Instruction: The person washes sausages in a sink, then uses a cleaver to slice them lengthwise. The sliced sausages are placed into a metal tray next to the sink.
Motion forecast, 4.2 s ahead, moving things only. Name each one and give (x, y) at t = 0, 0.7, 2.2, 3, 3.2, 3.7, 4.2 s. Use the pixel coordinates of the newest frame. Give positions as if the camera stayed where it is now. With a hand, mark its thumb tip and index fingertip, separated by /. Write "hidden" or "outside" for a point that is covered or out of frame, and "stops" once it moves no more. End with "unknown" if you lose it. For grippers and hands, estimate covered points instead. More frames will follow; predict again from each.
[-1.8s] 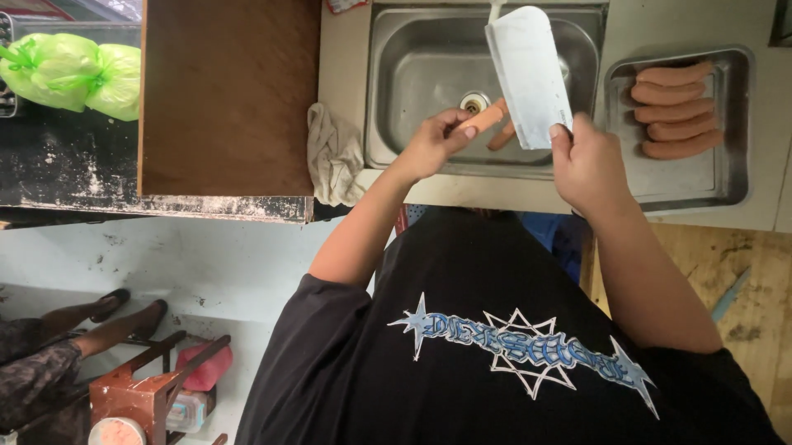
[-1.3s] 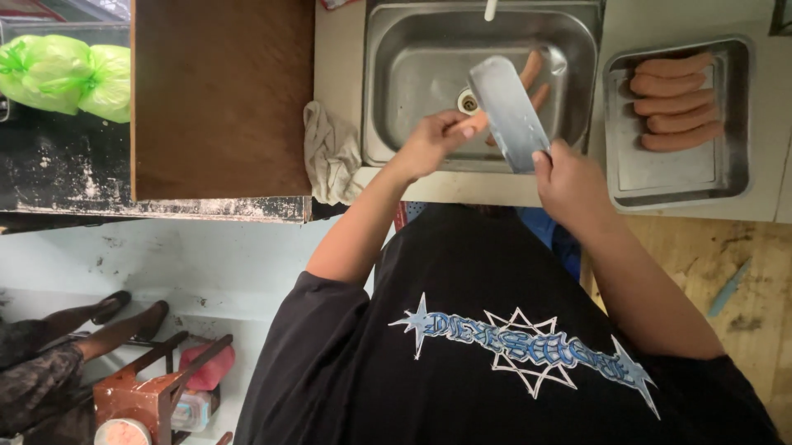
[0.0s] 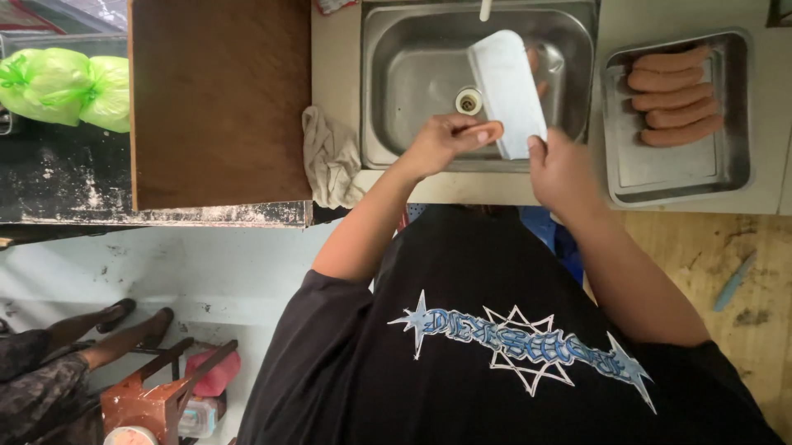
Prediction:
steel cleaver: (510, 96) (507, 117) (517, 72) (509, 89) (519, 74) (510, 107) (518, 83)
curved pink sausage: (483, 131) (464, 120) (472, 118) (476, 121) (473, 122) (471, 120) (479, 127)
left hand: (493, 136)/(491, 132) (476, 121)/(476, 120) (473, 128)/(470, 111) (478, 124)/(477, 111) (472, 127)/(468, 114) (480, 119)/(477, 115) (484, 123)/(484, 118)
right hand: (530, 140)/(545, 156) (530, 154)/(547, 170) (537, 118)/(547, 135) (532, 126)/(543, 147) (541, 118)/(551, 138) (527, 144)/(543, 164) (542, 124)/(549, 143)

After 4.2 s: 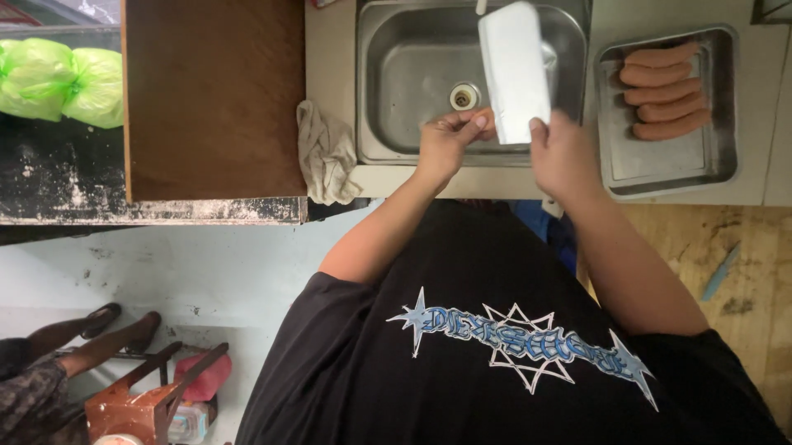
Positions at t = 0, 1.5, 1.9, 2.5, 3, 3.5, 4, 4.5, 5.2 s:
steel cleaver: (516, 77) (778, 182) (730, 147) (549, 83) (502, 96) (516, 60) (498, 84) (505, 63) (498, 83)
curved pink sausage: (479, 120) (698, 137) (679, 145) stops
straight pink sausage: (488, 127) (488, 127) (501, 110) (506, 110) (471, 116) (469, 102) (461, 105) (463, 103) (451, 102)
left hand: (482, 117)/(482, 113) (661, 127)/(683, 113) (512, 114)/(495, 113) (510, 109)/(513, 111) (468, 111)/(471, 117) (464, 114)/(462, 108) (459, 116)/(457, 106) (461, 121)/(458, 105) (452, 109)/(451, 93)
right hand: (540, 117)/(547, 137) (760, 222)/(747, 242) (723, 188)/(727, 218) (585, 122)/(608, 139) (537, 131)/(557, 141) (539, 110)/(556, 124) (521, 127)/(538, 141) (529, 115)/(545, 129) (522, 119)/(538, 135)

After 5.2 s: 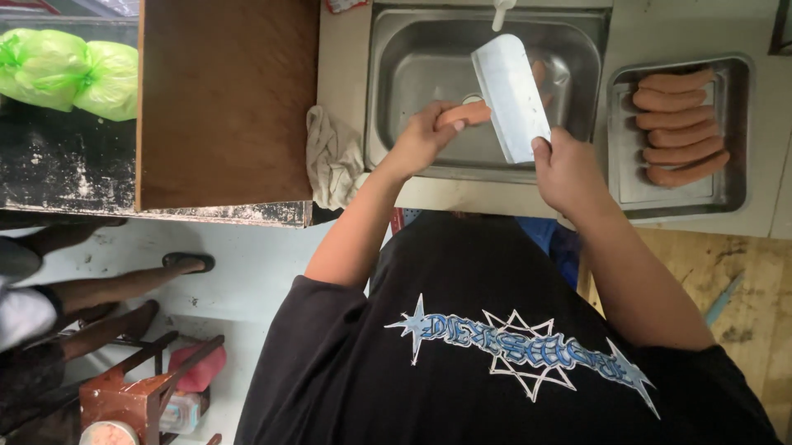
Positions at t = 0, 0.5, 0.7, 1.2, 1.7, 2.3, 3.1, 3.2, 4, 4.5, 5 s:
steel cleaver: (512, 100) (506, 102) (504, 108) (519, 76) (504, 97) (510, 79) (522, 74) (512, 78) (776, 183) outside outside
straight pink sausage: (464, 115) (457, 102) (463, 116) (468, 115) (469, 126) (472, 124) (475, 125) (474, 125) (639, 164) (718, 194) (684, 190)
left hand: (465, 124)/(465, 107) (461, 108)/(453, 98) (467, 122)/(461, 106) (463, 125)/(457, 119) (476, 127)/(469, 121) (476, 130)/(464, 123) (472, 130)/(464, 124) (476, 130)/(466, 124) (629, 171)/(633, 160) (679, 191)/(735, 192) (567, 118)/(570, 99)
right hand: (535, 138)/(550, 154) (530, 139)/(541, 159) (527, 145)/(539, 163) (542, 123)/(546, 144) (524, 140)/(537, 157) (527, 124)/(537, 143) (532, 121)/(540, 139) (528, 124)/(535, 142) (743, 218)/(732, 240) (761, 287)/(747, 298) (769, 275)/(756, 290)

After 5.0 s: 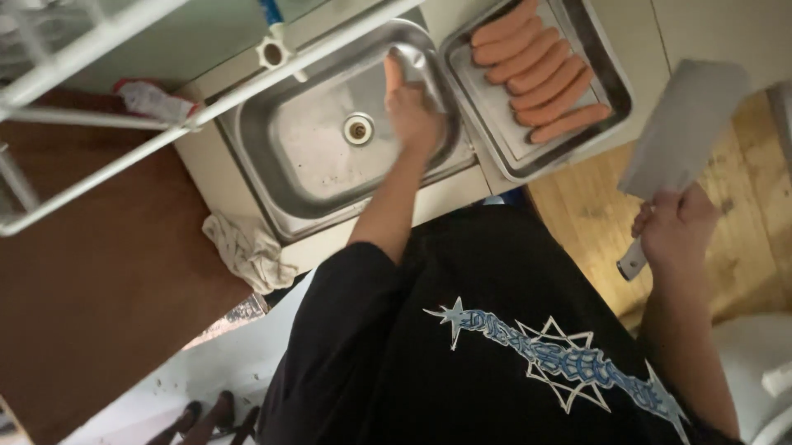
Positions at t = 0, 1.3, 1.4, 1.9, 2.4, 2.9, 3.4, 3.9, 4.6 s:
steel cleaver: (681, 136) (329, 143) (335, 155) (332, 146) (330, 151) (329, 153) (332, 132) (339, 174) (335, 135)
pink sausage: (415, 101) (318, 185) (299, 183) (316, 192) (299, 201) (309, 212) (319, 208) (294, 208) (329, 219)
left hand: (433, 103)/(425, 86) (328, 188)/(329, 178) (310, 187)/(317, 181) (338, 204)/(326, 182) (314, 206)/(301, 189) (325, 217)/(315, 196) (330, 221)/(320, 193) (312, 209)/(300, 192) (339, 223)/(332, 199)
right hand: (667, 185)/(660, 205) (380, 170)/(405, 171) (382, 177)/(407, 178) (375, 174)/(400, 177) (373, 181)/(401, 184) (368, 180)/(396, 182) (365, 162)/(389, 169) (376, 201)/(402, 204) (366, 166)/(387, 172)

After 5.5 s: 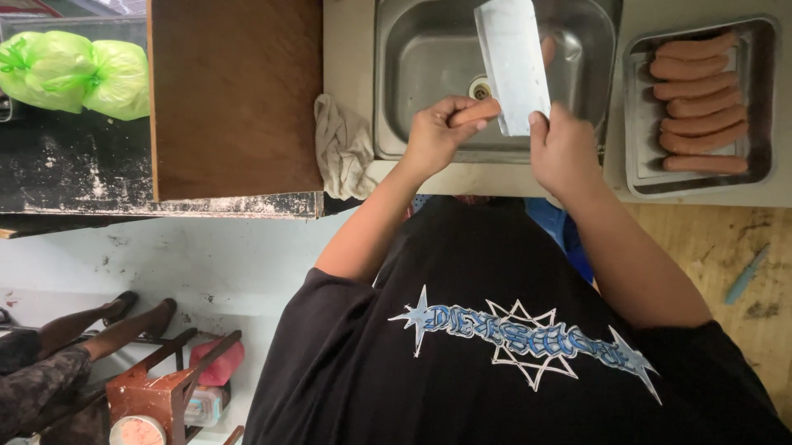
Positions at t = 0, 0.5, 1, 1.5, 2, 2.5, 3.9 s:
steel cleaver: (514, 68) (536, 50) (501, 97) (511, 60) (518, 57) (508, 67) (605, 68)
pink sausage: (475, 114) (487, 115) (453, 93) (481, 113) (480, 109) (473, 106) (547, 116)
left hand: (486, 123)/(477, 106) (484, 123)/(478, 104) (460, 99)/(453, 86) (490, 119)/(479, 100) (486, 116)/(476, 100) (479, 114)/(471, 98) (537, 126)/(535, 112)
right hand: (534, 115)/(549, 135) (551, 89)/(557, 110) (525, 143)/(542, 158) (530, 104)/(545, 122) (541, 93)/(545, 115) (526, 114)/(541, 132) (614, 112)/(612, 129)

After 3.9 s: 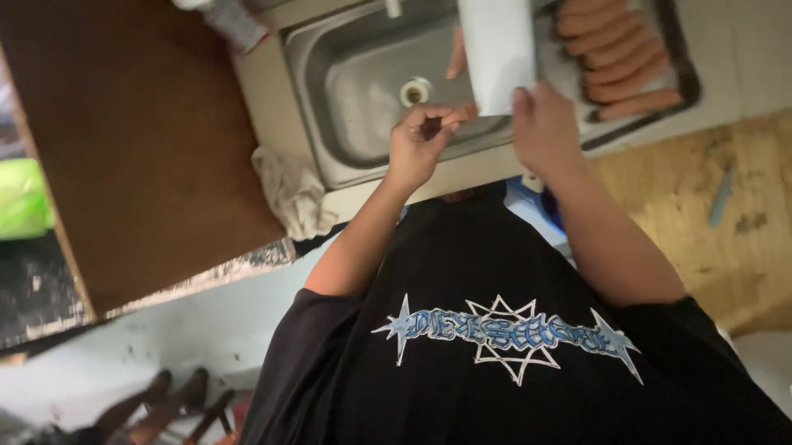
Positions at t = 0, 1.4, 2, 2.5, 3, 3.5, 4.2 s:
steel cleaver: (499, 54) (702, 107) (515, 69) (451, 76) (438, 70) (437, 89) (432, 69)
pink sausage: (459, 115) (556, 50) stops
pink sausage: (457, 54) (445, 58) (460, 97) (426, 110) (425, 111) (401, 104) (412, 114)
left hand: (456, 126)/(449, 113) (451, 64)/(445, 54) (465, 100)/(460, 94) (423, 124)/(417, 110) (422, 130)/(416, 112) (394, 121)/(390, 111) (404, 139)/(399, 121)
right hand: (520, 93)/(527, 107) (703, 152)/(709, 175) (547, 99)/(566, 111) (493, 110)/(515, 117) (479, 107)/(500, 116) (474, 125)/(496, 133) (468, 105)/(487, 119)

